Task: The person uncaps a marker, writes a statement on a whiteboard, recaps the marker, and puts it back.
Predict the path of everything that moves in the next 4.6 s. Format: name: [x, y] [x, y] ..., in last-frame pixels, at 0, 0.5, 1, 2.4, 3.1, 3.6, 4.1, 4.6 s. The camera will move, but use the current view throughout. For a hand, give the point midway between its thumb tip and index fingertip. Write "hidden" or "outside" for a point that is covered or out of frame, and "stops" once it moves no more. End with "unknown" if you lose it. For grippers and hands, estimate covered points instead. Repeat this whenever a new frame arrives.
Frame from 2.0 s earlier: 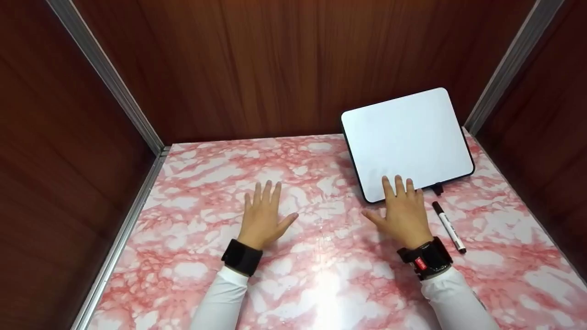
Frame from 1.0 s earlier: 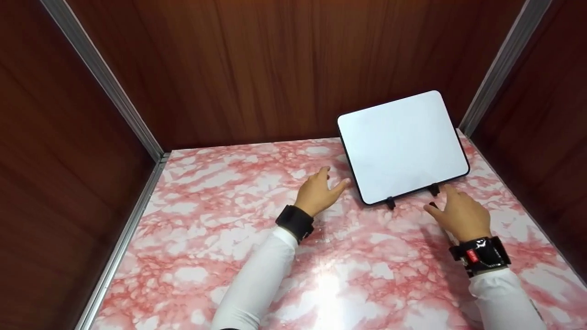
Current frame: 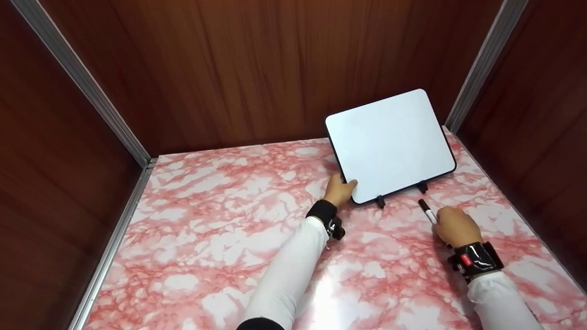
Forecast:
small black-framed whiteboard: [390, 146] [391, 146] [389, 146] [354, 163] [331, 178] [327, 188] [330, 192] [330, 192]
white marker pen: [437, 225] [437, 225] [437, 224] [433, 228] [426, 221] [396, 226] [376, 232] [370, 229]
black marker cap: [423, 205] [423, 205] [423, 206] [419, 213] [407, 206] [375, 215] [356, 223] [349, 220]
left hand: [359, 176] [357, 179] [357, 179] [307, 189] [282, 201] [277, 213] [278, 216] [272, 207]
right hand: [441, 224] [442, 225] [443, 226] [440, 231] [431, 221] [395, 224] [377, 231] [371, 228]

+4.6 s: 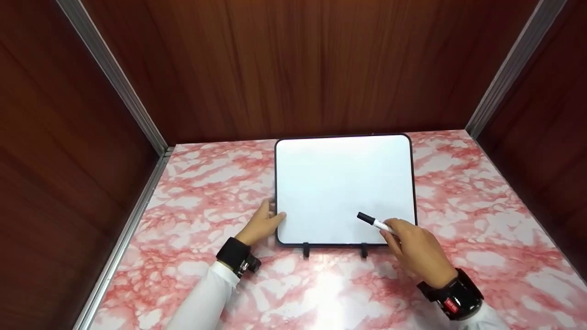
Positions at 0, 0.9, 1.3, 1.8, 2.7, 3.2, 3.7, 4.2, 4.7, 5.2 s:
white marker pen: [386, 228] [364, 233] [359, 239] [357, 241] [352, 247] [351, 248] [364, 243] [367, 246] stops
black marker cap: [366, 218] [341, 227] [340, 236] [339, 239] [335, 245] [335, 246] [308, 227] [268, 202] [240, 195] [232, 203]
left hand: [286, 202] [341, 222] [344, 233] [341, 239] [336, 246] [336, 245] [310, 227] [273, 203] [245, 195] [238, 201]
right hand: [386, 228] [365, 230] [359, 237] [358, 240] [354, 247] [354, 249] [366, 248] stops

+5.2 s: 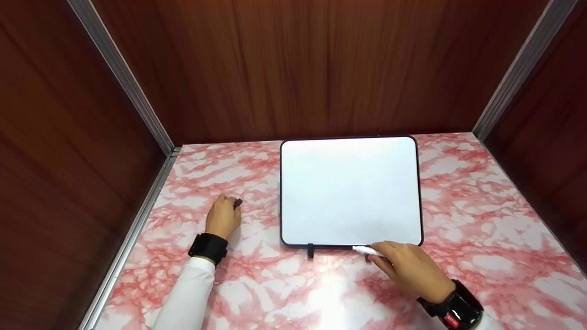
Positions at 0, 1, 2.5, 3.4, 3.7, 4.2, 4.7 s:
small black-framed whiteboard: [350, 192] [350, 192] [351, 191] [351, 191] [353, 194] [356, 203] [358, 205]
white marker pen: [372, 252] [372, 251] [373, 248] [379, 244] [376, 246] [365, 239] [341, 218]
black marker cap: [238, 203] [242, 215] stops
left hand: [243, 201] [247, 214] [300, 207] [304, 209] [305, 211] [306, 220] [307, 221]
right hand: [373, 252] [372, 252] [377, 244] [372, 234] [364, 235] [352, 226] [330, 209]

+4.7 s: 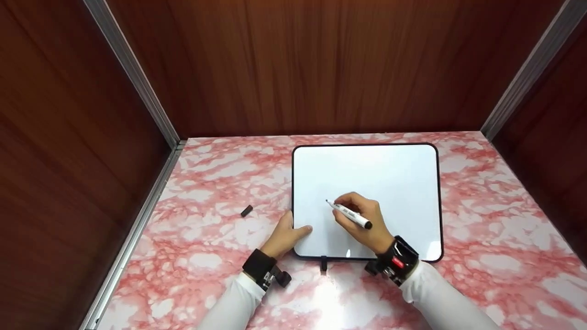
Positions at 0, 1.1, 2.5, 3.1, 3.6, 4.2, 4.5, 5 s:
white marker pen: [350, 214] [327, 190] [322, 188] [322, 195] [321, 204] [324, 199] [323, 197] [328, 196]
right hand: [340, 205] [320, 184] [317, 183] [318, 192] [316, 202] [318, 196] [318, 193] [324, 192]

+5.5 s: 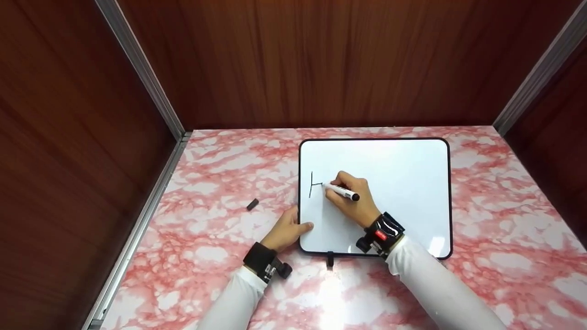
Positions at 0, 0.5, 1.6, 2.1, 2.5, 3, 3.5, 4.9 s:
right hand: [336, 186] [337, 177] [336, 186] [335, 194] [336, 198] [338, 193] [341, 191] [340, 188]

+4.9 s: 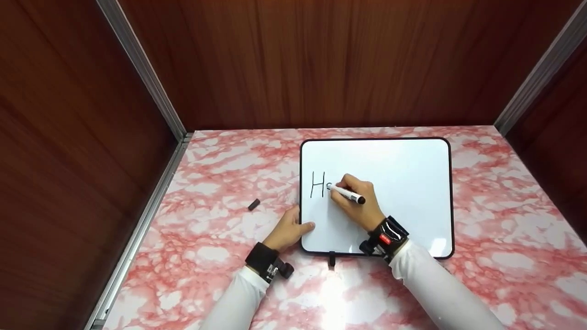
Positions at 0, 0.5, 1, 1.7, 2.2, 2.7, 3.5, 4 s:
white marker pen: [347, 193] [347, 200] [354, 201] [357, 197] [360, 183] [358, 183] [358, 199] [363, 200]
right hand: [341, 188] [341, 196] [347, 197] [351, 192] [352, 176] [352, 177] [352, 194] [356, 197]

